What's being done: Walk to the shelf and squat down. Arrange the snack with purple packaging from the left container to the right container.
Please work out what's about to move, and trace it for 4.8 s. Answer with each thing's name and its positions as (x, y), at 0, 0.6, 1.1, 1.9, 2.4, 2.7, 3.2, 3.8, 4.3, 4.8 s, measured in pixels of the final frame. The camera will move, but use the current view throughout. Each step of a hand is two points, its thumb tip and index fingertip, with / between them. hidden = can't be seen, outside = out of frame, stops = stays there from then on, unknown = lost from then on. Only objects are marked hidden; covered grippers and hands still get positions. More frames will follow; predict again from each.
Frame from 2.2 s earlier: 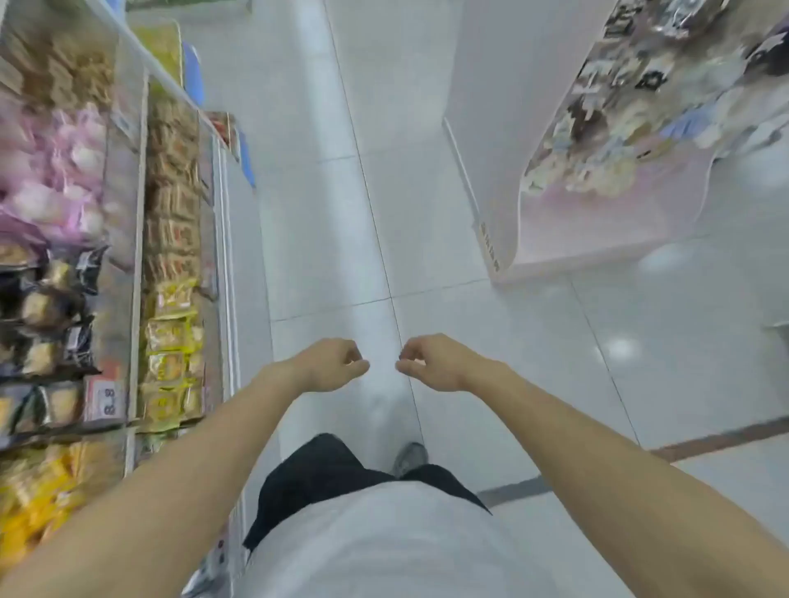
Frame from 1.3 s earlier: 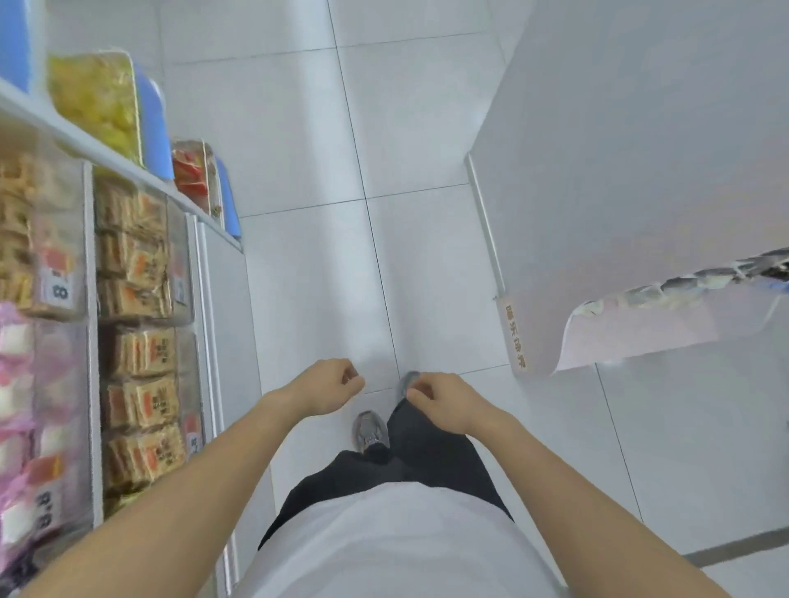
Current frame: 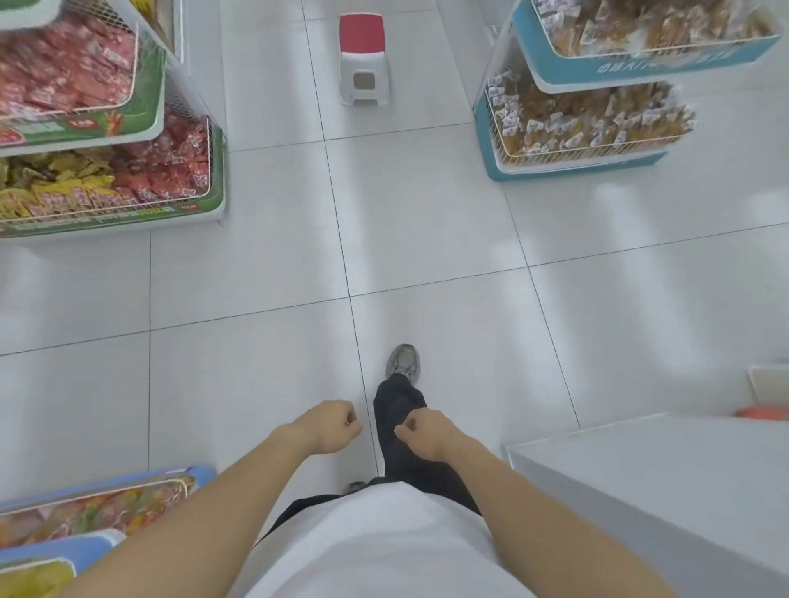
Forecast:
left hand: (357, 422)/(350, 429) (361, 157)/(356, 169) outside/(322, 9) outside outside outside outside outside outside outside
right hand: (402, 427)/(414, 440) (392, 150)/(401, 167) outside/(358, 7) outside outside outside outside outside outside outside

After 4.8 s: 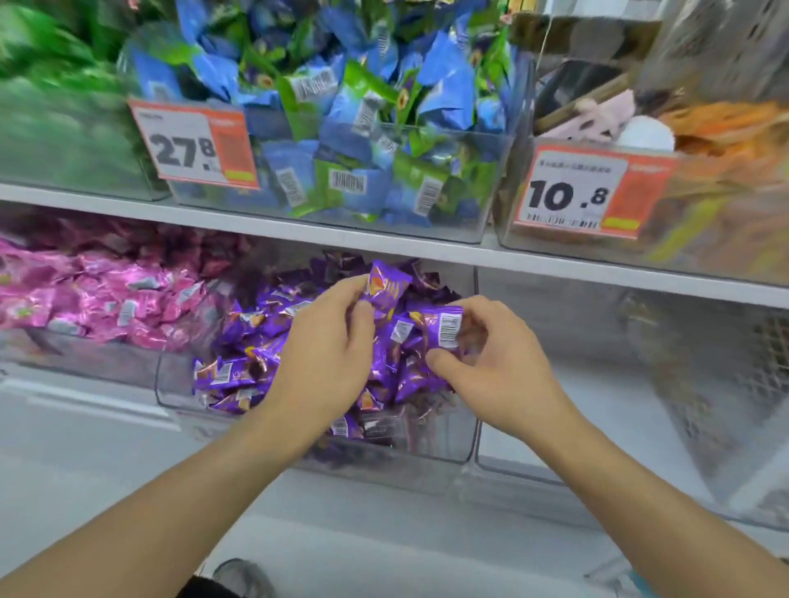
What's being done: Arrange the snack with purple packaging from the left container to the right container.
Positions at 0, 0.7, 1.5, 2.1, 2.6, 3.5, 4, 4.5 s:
purple wrapped candy: (386, 287) (455, 349) (437, 359) (454, 355) (557, 333) (491, 342) (492, 339) (495, 346)
purple wrapped candy: (440, 328) (524, 327) (485, 341) (497, 378) (562, 325) (491, 335) stops
left hand: (364, 302)/(392, 286) (440, 338)/(460, 353) (463, 371)/(455, 350) (468, 366)/(462, 349) (478, 369)/(465, 319) (482, 373)/(463, 353) (479, 360)/(468, 350) (456, 363)/(453, 330)
right hand: (432, 352)/(438, 330) (504, 332)/(487, 306) (475, 368)/(496, 334) (478, 376)/(477, 314) (541, 353)/(548, 317) (480, 351)/(492, 333) (486, 354)/(508, 337) (507, 324)/(511, 318)

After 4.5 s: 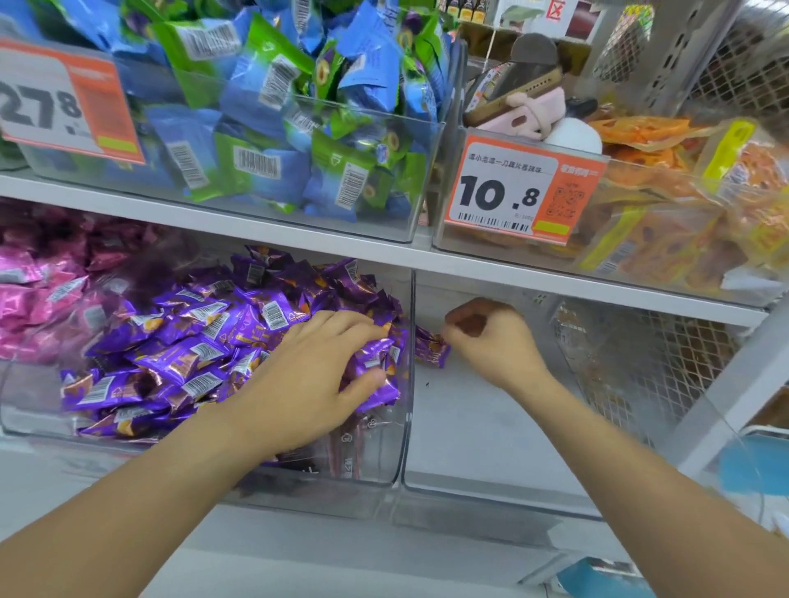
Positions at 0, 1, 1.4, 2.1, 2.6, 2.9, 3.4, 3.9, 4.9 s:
purple wrapped candy: hidden (317, 333) (336, 332) (341, 355) (348, 364) (359, 354) (377, 330) (482, 349) (430, 357)
purple wrapped candy: hidden (375, 316) (379, 313) (393, 345) (385, 359) (386, 359) (385, 349) (479, 360) (429, 367)
left hand: (385, 374)/(386, 337) (318, 316)/(330, 294) (328, 315)/(331, 287) (359, 333)/(358, 347) (382, 405)/(368, 346) (371, 400)/(378, 324) (385, 373)/(377, 319) (424, 433)/(410, 343) (408, 443)/(411, 360)
right hand: (444, 330)/(449, 324) (382, 344)/(381, 316) (395, 333)/(384, 305) (403, 354)/(394, 335) (387, 374)/(398, 364) (394, 373)/(396, 366) (400, 366)/(420, 331) (480, 369)/(474, 342) (422, 381)/(431, 355)

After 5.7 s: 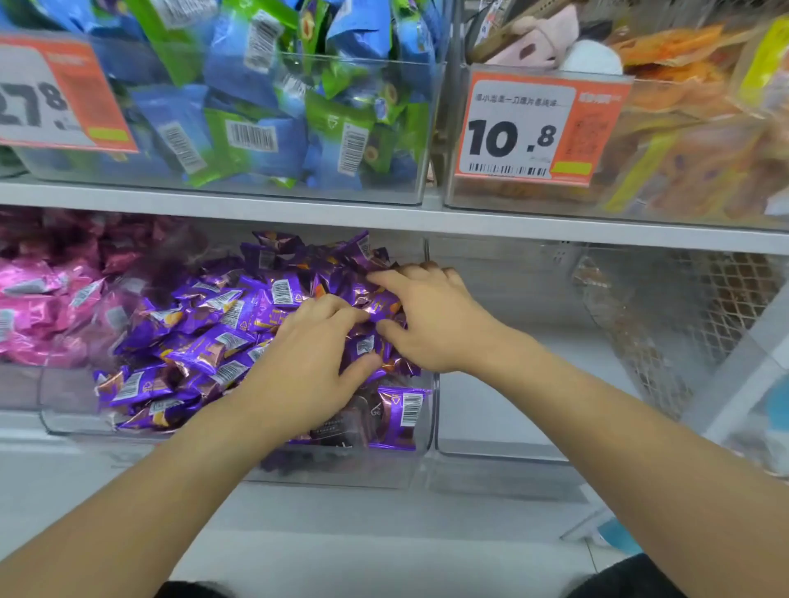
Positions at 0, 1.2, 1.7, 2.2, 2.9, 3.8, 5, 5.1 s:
purple wrapped candy: hidden (383, 320) (390, 316) (394, 321) (400, 326) (441, 324) (449, 355) (451, 352)
purple wrapped candy: hidden (470, 322) (483, 316) (508, 295) (454, 299) (511, 345) (459, 368) (459, 366)
left hand: (384, 354)/(368, 313) (383, 339)/(400, 307) (387, 331)/(380, 297) (397, 322)/(382, 304) (410, 328)/(405, 276) (448, 371)/(414, 339) (450, 434)/(446, 331) (449, 432)/(445, 331)
right hand: (376, 316)/(369, 275) (440, 362)/(439, 299) (461, 340)/(455, 292) (468, 322)/(471, 302) (429, 341)/(425, 346) (449, 380)/(448, 318) (441, 379)/(451, 346) (441, 375)/(452, 342)

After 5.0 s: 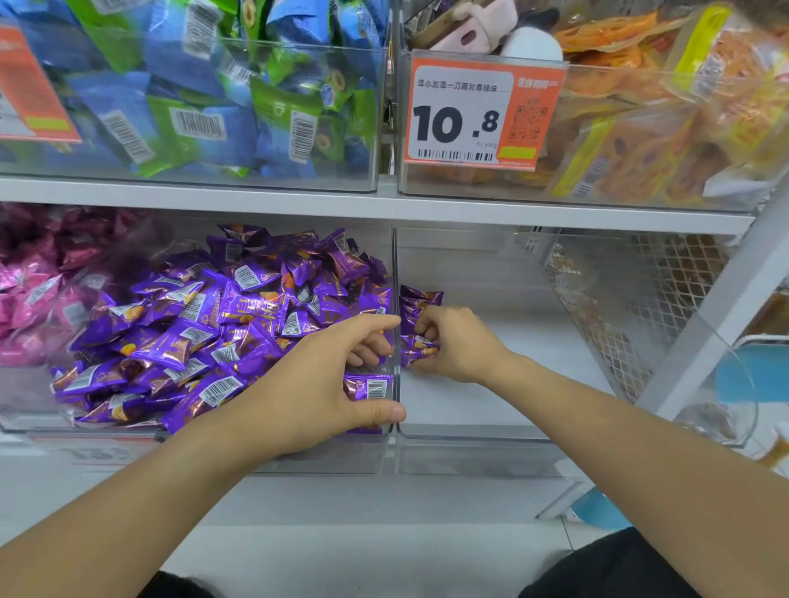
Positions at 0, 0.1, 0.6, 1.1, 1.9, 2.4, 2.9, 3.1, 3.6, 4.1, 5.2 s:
purple wrapped candy: hidden hidden hidden hidden hidden hidden (287, 311) (270, 295) (320, 310) (335, 327) (356, 325)
purple wrapped candy: hidden hidden hidden hidden hidden hidden (344, 338) (345, 306) (370, 263) (358, 290) (368, 318)
left hand: (409, 416)/(406, 317) (408, 414)/(406, 317) (412, 417)/(405, 319) (408, 415)/(403, 318) (358, 392)/(360, 327) (332, 328)/(336, 333) (264, 281)/(288, 296) (277, 295)/(277, 279) (319, 306)/(325, 291) (335, 324)/(339, 300) (356, 328)/(370, 316)
right hand: (412, 367)/(421, 334) (412, 362)/(422, 330) (412, 362)/(433, 311) (418, 360)/(444, 308) (417, 346)/(445, 310) (348, 311)/(348, 285) (347, 336)/(331, 316) (363, 310)/(343, 292) (386, 266)/(393, 245) (369, 298)/(379, 278) (365, 305)/(371, 288)

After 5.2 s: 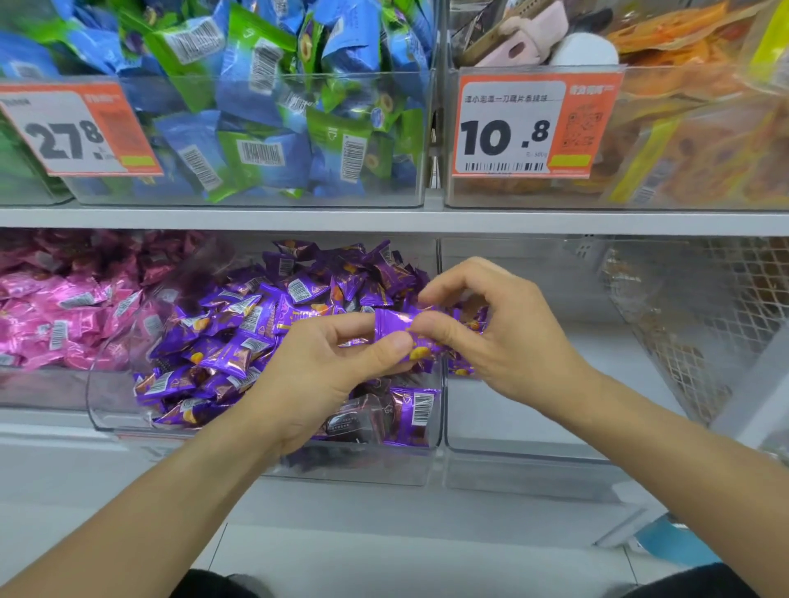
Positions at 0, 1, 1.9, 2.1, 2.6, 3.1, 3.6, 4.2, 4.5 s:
purple wrapped candy: (404, 338) (480, 374) (467, 390) stops
purple wrapped candy: (415, 330) (482, 363) (469, 379) (469, 380) (470, 379) hidden hidden (473, 378) hidden
purple wrapped candy: hidden hidden hidden hidden hidden hidden (385, 334) (417, 305) (410, 302)
left hand: (404, 341)/(417, 328) (468, 412)/(458, 329) (455, 406)/(454, 326) (458, 409)/(455, 328) (458, 410)/(455, 329) (362, 392)/(361, 343) (359, 390)/(352, 367) (368, 297)/(381, 308) (368, 299)/(374, 304)
right hand: (413, 317)/(418, 301) (486, 392)/(481, 361) (468, 402)/(468, 365) (472, 403)/(470, 363) (472, 401)/(470, 363) (381, 349)/(372, 331) (398, 348)/(374, 324) (428, 323)/(416, 295) (395, 360)/(404, 291)

